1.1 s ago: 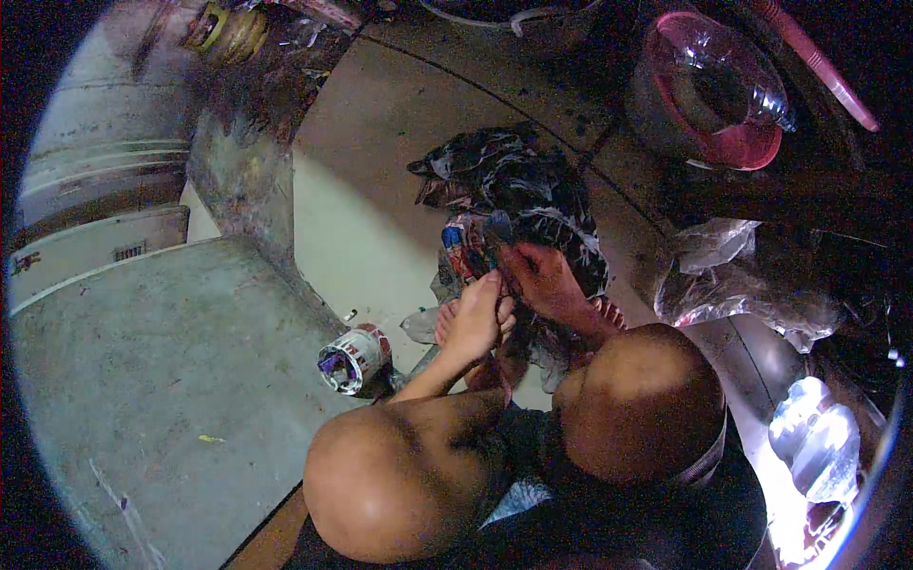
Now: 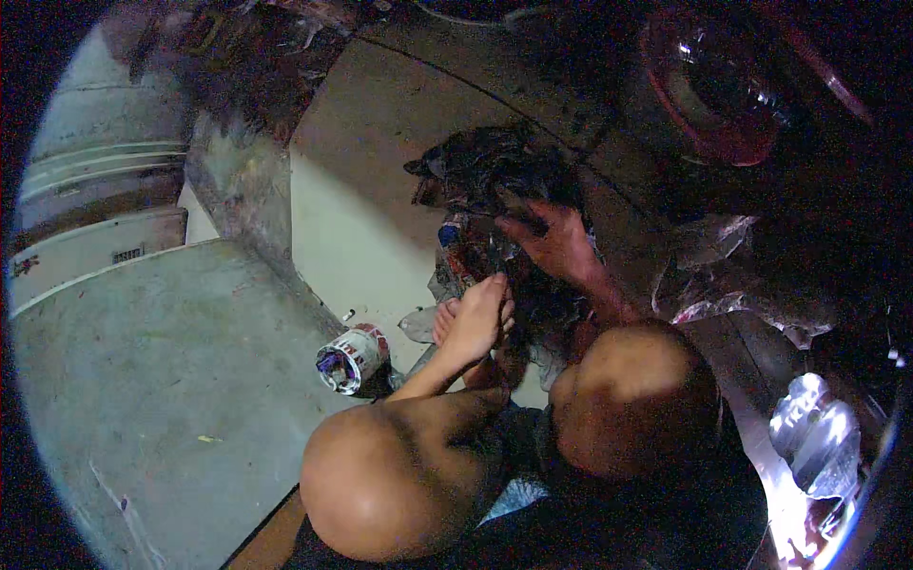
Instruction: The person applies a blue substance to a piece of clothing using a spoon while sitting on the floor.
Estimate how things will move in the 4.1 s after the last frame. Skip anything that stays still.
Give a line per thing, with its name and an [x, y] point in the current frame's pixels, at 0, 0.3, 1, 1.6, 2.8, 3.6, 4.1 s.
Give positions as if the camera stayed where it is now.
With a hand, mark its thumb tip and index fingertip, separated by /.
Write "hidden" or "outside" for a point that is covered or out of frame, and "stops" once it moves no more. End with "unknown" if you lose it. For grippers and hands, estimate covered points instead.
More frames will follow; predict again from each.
blue plastic spoon: [501, 252] [470, 243] [486, 240] [483, 240] [475, 233] [475, 236] [478, 247]
small metal knife: hidden hidden [548, 206] [532, 214] [490, 250] [483, 246] [479, 261]
left hand: [500, 275]/[507, 302] [472, 267]/[479, 273] [482, 270]/[474, 278] [481, 265]/[471, 278] [473, 266]/[474, 276] [468, 275]/[469, 290] [476, 275]/[477, 282]
right hand: [507, 233]/[513, 207] [548, 199]/[543, 183] [520, 241]/[530, 226] [559, 235]/[541, 228] [515, 277]/[512, 233] [497, 262]/[499, 228] [500, 279]/[516, 244]

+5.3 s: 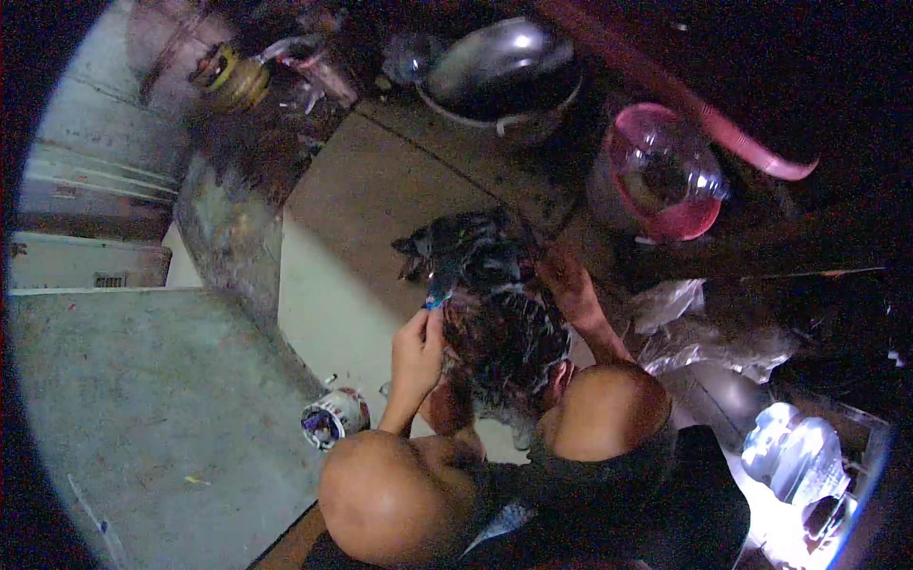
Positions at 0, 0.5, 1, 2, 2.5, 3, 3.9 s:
blue plastic spoon: [439, 288] [330, 185] outside hidden hidden hidden hidden
left hand: [439, 310]/[440, 329] [320, 236]/[324, 275] outside unknown
right hand: [553, 279]/[548, 258] [611, 323]/[601, 311] outside unknown

